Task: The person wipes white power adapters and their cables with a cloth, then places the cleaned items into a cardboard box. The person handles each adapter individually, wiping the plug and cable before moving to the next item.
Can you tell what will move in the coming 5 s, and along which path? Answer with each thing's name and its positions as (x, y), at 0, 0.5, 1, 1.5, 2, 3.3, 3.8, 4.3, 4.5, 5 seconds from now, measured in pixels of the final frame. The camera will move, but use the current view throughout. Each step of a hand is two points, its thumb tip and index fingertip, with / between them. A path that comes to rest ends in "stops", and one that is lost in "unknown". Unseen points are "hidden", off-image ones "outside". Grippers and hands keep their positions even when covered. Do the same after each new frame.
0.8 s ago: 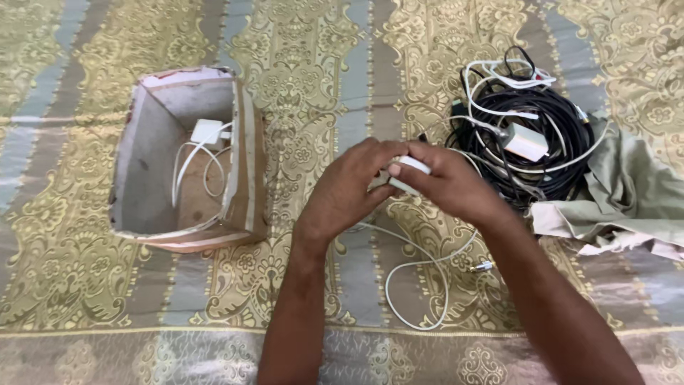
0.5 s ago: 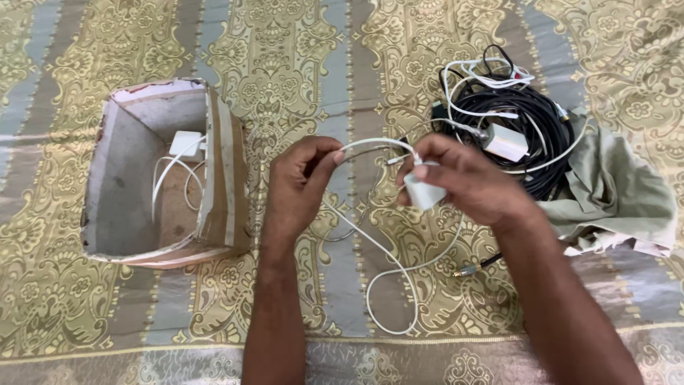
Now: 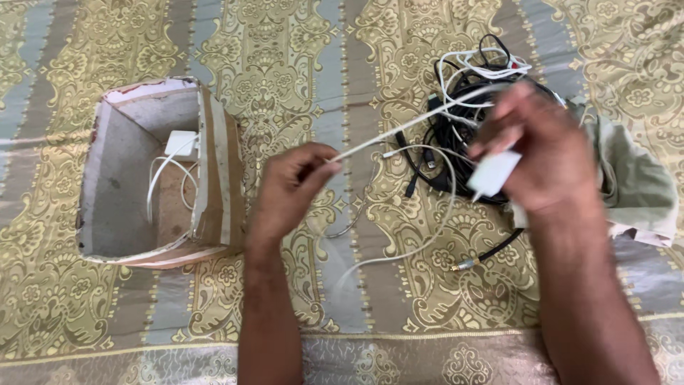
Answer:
white power adapter with cable: (493, 173) (409, 215) (400, 233) (413, 199) (450, 209) (415, 232) (416, 203) (411, 208) (419, 206) (399, 231)
left hand: (340, 166)/(343, 161) (374, 174)/(380, 162) (355, 156)/(352, 150) (392, 212)/(396, 205) (344, 160)/(342, 154) (360, 159)/(362, 152) (402, 211)/(400, 195) (387, 233)/(383, 233) (388, 230)/(386, 229) (388, 179)/(392, 163)
right hand: (514, 92)/(495, 119) (409, 160)/(384, 178) (407, 180)/(399, 196) (415, 154)/(402, 167) (461, 136)/(448, 160) (430, 156)/(409, 181) (436, 143)/(414, 157) (416, 150)/(401, 165) (422, 148)/(407, 162) (409, 170)/(377, 195)

